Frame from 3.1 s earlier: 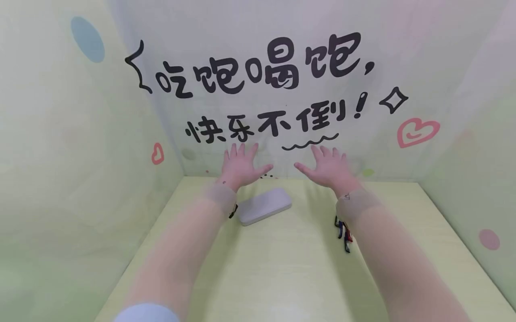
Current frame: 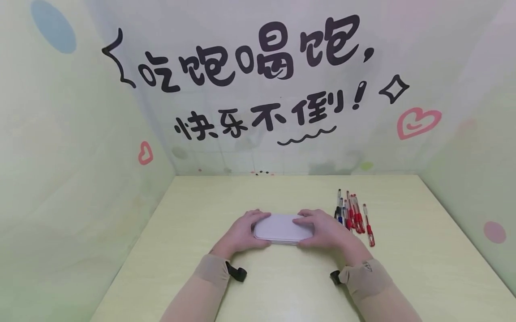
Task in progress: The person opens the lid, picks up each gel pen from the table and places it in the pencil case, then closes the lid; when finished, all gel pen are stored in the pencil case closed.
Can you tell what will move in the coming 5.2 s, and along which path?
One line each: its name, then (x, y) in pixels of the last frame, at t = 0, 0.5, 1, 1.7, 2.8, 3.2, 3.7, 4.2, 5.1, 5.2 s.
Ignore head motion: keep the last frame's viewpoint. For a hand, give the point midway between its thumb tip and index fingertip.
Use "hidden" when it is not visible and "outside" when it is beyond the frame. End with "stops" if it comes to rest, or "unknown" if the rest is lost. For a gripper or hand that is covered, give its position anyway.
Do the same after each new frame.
pale lavender pencil case: (283, 229) (285, 228) (287, 225) (288, 219) stops
red gel pen: (368, 225) (368, 225) (368, 225) (368, 225) (367, 217) (367, 214) (369, 219) (369, 215) (305, 208) (301, 210)
right hand: (297, 234) (299, 227) (314, 210) (316, 196) (362, 203) (372, 213) (376, 223) (376, 219) (309, 212) (303, 214)

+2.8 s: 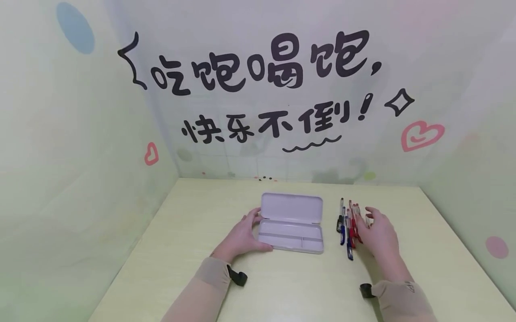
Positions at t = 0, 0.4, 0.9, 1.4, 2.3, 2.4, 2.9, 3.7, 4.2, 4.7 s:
red gel pen: (371, 227) (370, 224) (372, 229) (372, 225) (309, 216) (305, 217) (285, 225) (283, 230) (285, 232) (288, 234)
right hand: (365, 213) (375, 223) (378, 233) (379, 229) (312, 220) (306, 221) (286, 230) (285, 232) (287, 226) (314, 211)

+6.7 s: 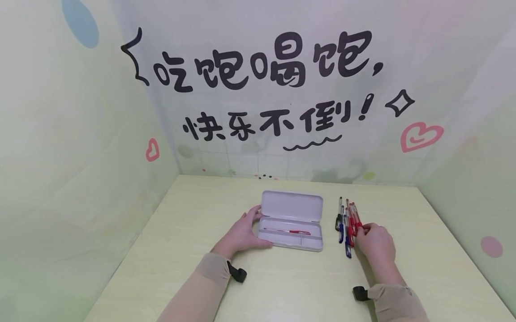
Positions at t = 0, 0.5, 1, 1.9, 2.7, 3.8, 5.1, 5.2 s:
red gel pen: (359, 221) (361, 221) (357, 211) (300, 214) (287, 224) stops
right hand: (367, 230) (370, 229) (363, 222) (310, 221) (295, 229) (324, 210) (363, 224) (363, 225)

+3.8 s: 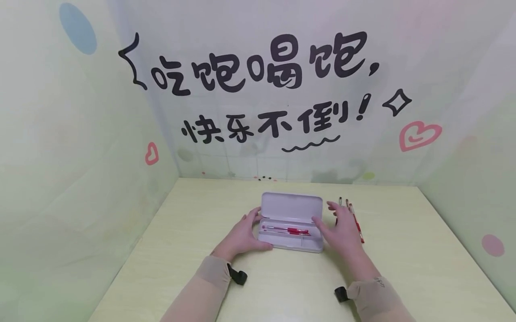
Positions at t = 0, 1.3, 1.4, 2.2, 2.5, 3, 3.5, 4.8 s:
red gel pen: (356, 223) (356, 223) (356, 223) (357, 224) (359, 223) (352, 212) (324, 211) (284, 226)
right hand: (324, 211) (363, 224) (363, 225) (364, 231) (365, 232) (359, 223) (331, 219) (294, 229)

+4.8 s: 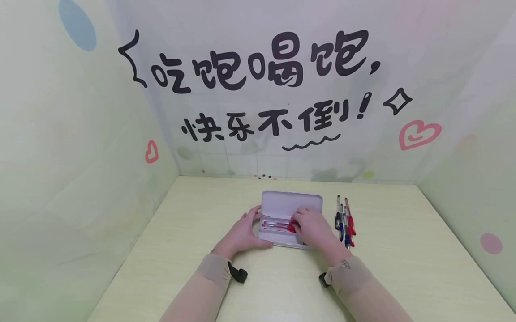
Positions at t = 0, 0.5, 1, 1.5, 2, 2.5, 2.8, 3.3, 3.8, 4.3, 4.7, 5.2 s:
red gel pen: (349, 216) (349, 216) (349, 216) (349, 216) (349, 216) (350, 216) (350, 216) (351, 216) (347, 205) (312, 205) (291, 214) (286, 222)
right hand: (295, 227) (295, 219) (327, 206) (359, 212) (357, 222) (356, 227) (357, 228) (357, 227) (354, 218) (324, 214) (304, 220) (299, 223)

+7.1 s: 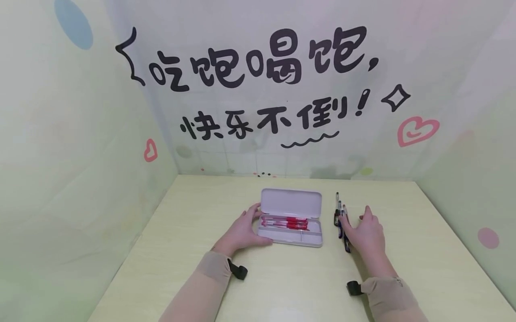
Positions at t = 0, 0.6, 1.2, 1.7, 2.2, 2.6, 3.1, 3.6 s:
red gel pen: hidden (349, 221) (350, 220) (347, 213) (319, 209) (295, 212) (282, 218) (282, 220)
right hand: (357, 213) (352, 224) (354, 227) (349, 219) (324, 215) (301, 218) (288, 222) (286, 222)

